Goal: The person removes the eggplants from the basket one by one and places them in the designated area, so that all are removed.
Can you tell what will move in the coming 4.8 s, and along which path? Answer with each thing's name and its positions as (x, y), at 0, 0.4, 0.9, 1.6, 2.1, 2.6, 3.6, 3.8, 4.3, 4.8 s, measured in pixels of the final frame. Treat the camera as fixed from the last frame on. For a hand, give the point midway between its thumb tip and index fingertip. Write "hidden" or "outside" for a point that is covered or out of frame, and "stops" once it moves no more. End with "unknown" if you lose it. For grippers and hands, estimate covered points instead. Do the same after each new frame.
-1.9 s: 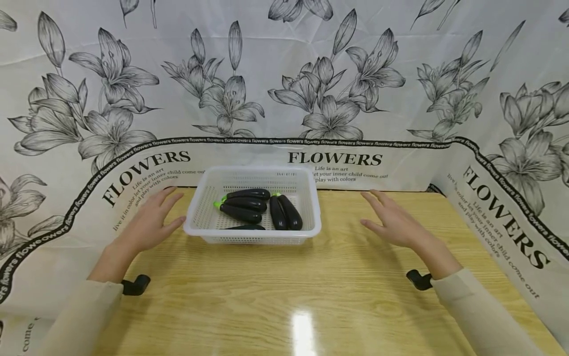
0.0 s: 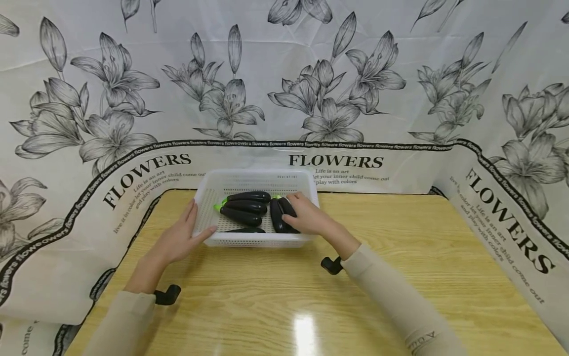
dark purple eggplant: (287, 209) (283, 204) (287, 202) (282, 198) (293, 198) (312, 192) (338, 212) (336, 217) (334, 219) (333, 220)
right hand: (293, 205) (289, 207) (297, 214) (294, 211) (302, 203) (320, 191) (346, 212) (345, 217) (343, 219) (345, 214)

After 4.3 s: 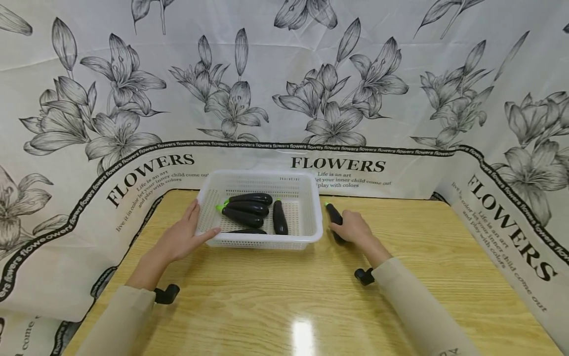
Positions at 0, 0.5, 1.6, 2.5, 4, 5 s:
dark purple eggplant: (280, 219) (280, 219) (280, 219) (280, 219) (279, 211) (283, 204)
right hand: (345, 222) (347, 217) (331, 209) (291, 215) (293, 222) (293, 215)

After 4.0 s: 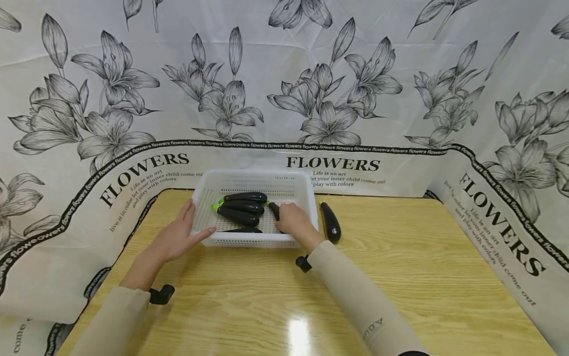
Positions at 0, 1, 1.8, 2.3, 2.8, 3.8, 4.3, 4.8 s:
dark purple eggplant: (275, 211) (279, 202) (295, 195) (310, 194) (332, 196) (351, 215) stops
right hand: (289, 221) (288, 214) (302, 202) (317, 197) (339, 201) (359, 219) (359, 219) (361, 214)

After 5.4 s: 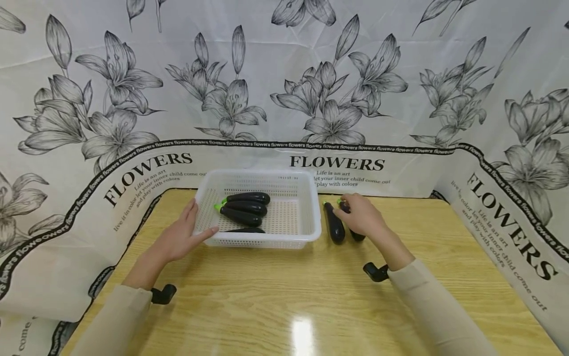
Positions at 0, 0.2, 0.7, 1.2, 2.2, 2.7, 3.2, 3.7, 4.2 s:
dark purple eggplant: (244, 230) (244, 230) (244, 230) (244, 230) (240, 229) (242, 226) (241, 229) (243, 226) (256, 208)
right hand: (346, 205) (334, 202) (307, 208) (279, 221) (259, 232) (264, 231) (264, 233) (267, 229) (280, 215)

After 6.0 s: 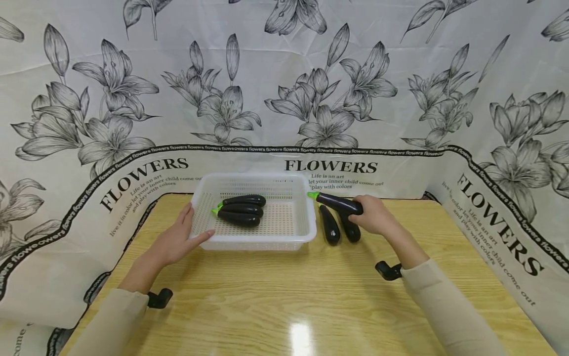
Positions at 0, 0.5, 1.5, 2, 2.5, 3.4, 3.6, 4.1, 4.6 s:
dark purple eggplant: (340, 204) (361, 206) (370, 216) (365, 218) stops
right hand: (358, 212) (379, 215) (387, 227) (383, 228) (382, 228) (384, 217) (381, 214) (359, 211) (335, 210)

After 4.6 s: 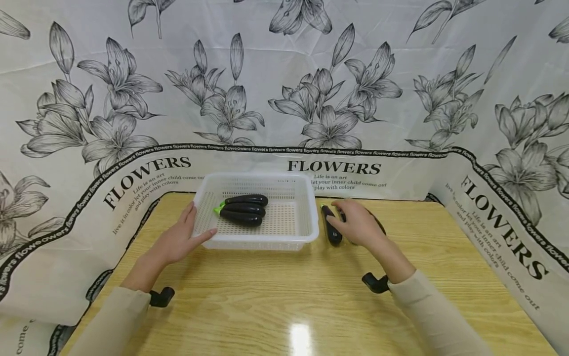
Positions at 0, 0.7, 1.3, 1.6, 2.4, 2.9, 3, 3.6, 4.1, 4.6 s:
dark purple eggplant: (241, 218) (241, 218) (241, 218) (241, 218) (232, 221) (232, 218) (231, 216) (254, 204) (278, 203) (299, 201)
right hand: (338, 211) (303, 218) (272, 216) (267, 214) (250, 223) (249, 224) (249, 222) (271, 213) (292, 212) (314, 209)

